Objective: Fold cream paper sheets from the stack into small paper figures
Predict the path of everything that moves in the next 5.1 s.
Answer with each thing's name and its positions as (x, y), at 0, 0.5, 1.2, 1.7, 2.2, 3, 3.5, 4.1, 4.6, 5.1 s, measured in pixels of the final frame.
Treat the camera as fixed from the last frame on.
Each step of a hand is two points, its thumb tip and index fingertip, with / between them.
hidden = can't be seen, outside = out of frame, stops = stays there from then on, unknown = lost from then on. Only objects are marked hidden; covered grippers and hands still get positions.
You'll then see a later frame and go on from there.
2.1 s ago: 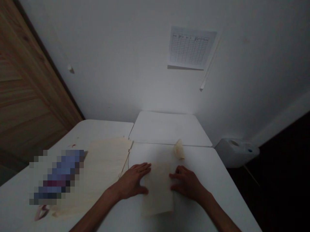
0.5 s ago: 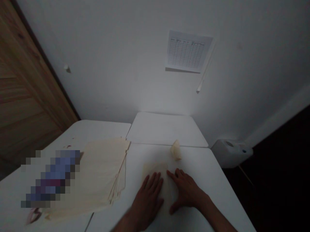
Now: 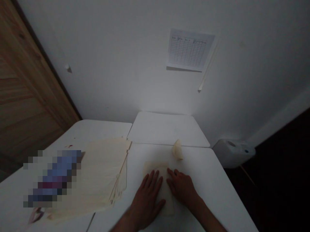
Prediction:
folded cream paper sheet: (158, 190) (158, 190) (158, 189) (158, 189) (158, 190) (158, 190) (159, 191) (157, 188) (155, 186) (152, 186)
left hand: (163, 200)/(165, 179) (161, 183)/(162, 173) unknown
right hand: (169, 179)/(167, 170) (169, 180)/(167, 165) (168, 183)/(167, 165) (168, 182)/(167, 164) (166, 176)/(161, 170) (173, 186)/(166, 177) (185, 204)/(175, 194) (166, 180)/(161, 176) stops

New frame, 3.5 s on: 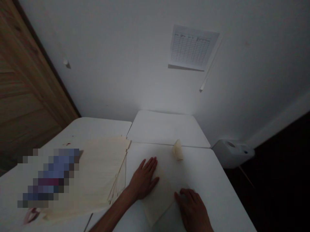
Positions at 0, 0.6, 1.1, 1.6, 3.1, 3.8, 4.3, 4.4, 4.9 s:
folded cream paper sheet: (158, 191) (157, 188) (154, 186) (151, 186) (149, 183) (151, 185) (155, 176) (155, 174) (154, 176)
left hand: (158, 178)/(159, 162) (155, 171)/(160, 161) (156, 188)/(152, 168) (150, 190)/(145, 169) (147, 183)/(148, 176) (148, 185)/(149, 178) (143, 167)/(142, 171) (142, 166)/(141, 172) (143, 169)/(141, 174)
right hand: (184, 205)/(174, 194) (166, 181)/(160, 176) (165, 183)/(160, 176) (166, 182)/(161, 176) (172, 180)/(170, 178) (167, 178)/(164, 170) (175, 171)/(175, 164) (176, 170)/(175, 164) (172, 171)/(172, 172)

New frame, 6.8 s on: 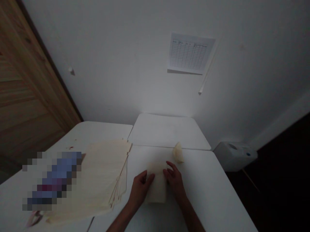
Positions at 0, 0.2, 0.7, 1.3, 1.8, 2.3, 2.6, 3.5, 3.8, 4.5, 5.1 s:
left hand: (155, 175)/(155, 176) (154, 173)/(153, 176) (151, 169)/(152, 171) (152, 170)/(154, 171) (151, 170)/(150, 171) (150, 170)/(150, 172) (150, 170)/(150, 173) (150, 170)/(150, 171) (150, 171)/(150, 173) (149, 169)/(149, 171) (151, 169)/(150, 170)
right hand: (164, 170)/(165, 163) (160, 169)/(163, 160) (157, 169)/(160, 159) (158, 167)/(161, 161) (157, 170)/(159, 162) (158, 171)/(159, 163) (157, 171)/(159, 163) (158, 169)/(159, 166) (161, 167)/(161, 170) (163, 167)/(163, 170) (163, 165)/(163, 169)

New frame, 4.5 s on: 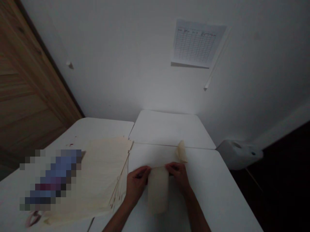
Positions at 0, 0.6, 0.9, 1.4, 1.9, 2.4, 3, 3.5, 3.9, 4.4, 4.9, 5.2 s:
folded cream paper sheet: (158, 190) (160, 188) (161, 184) (160, 183) (158, 183) (157, 184) (158, 184) (158, 181) (159, 181) (158, 184) stops
left hand: (151, 169)/(151, 171) (153, 168)/(152, 169) (155, 171)/(155, 175) (154, 172)/(155, 177) (151, 168)/(151, 168) (150, 165)/(150, 167) (151, 165)/(151, 168) (150, 166)/(151, 168) (150, 168)/(151, 171) (150, 168)/(151, 170) (150, 168)/(151, 168) (154, 188)/(156, 176)
right hand: (166, 166)/(165, 169) (166, 165)/(165, 168) (169, 163)/(167, 166) (170, 162)/(167, 164) (165, 165)/(163, 169) (164, 167)/(162, 172) (165, 166)/(164, 169) (166, 166)/(166, 165) (168, 169)/(165, 171) (168, 182)/(166, 174) (169, 198)/(166, 174) (169, 197)/(166, 174)

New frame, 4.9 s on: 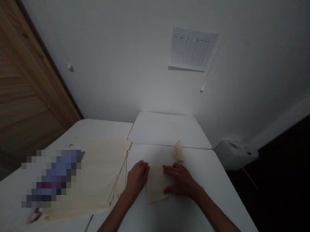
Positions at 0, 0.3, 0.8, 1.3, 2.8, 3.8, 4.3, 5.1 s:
left hand: (147, 168)/(149, 167) (151, 187)/(154, 175) (149, 182)/(149, 168) (149, 169)/(151, 169) (154, 173)/(152, 173) (145, 180)/(147, 178) (143, 184)/(144, 182) (155, 181)/(158, 176)
right hand: (166, 196)/(163, 173) (166, 195)/(163, 173) (166, 196)/(163, 175) (165, 196)/(163, 174) (165, 169)/(164, 170) (162, 186)/(161, 177) (160, 205)/(162, 177) (161, 207)/(163, 174)

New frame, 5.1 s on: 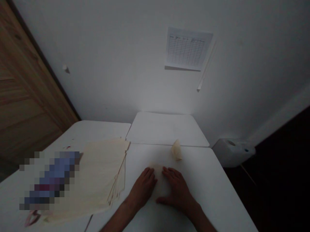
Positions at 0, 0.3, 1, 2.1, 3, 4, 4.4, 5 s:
left hand: (154, 180)/(157, 175) (156, 179)/(160, 169) (150, 182)/(152, 168) (150, 180)/(155, 168) (154, 184)/(158, 172) (151, 185)/(151, 173) (152, 183)/(149, 173) (151, 180)/(160, 167)
right hand: (160, 205)/(162, 173) (160, 204)/(164, 169) (159, 206)/(163, 169) (162, 201)/(161, 166) (163, 200)/(160, 166) (162, 200)/(157, 166) (164, 200)/(160, 169) (164, 181)/(158, 170)

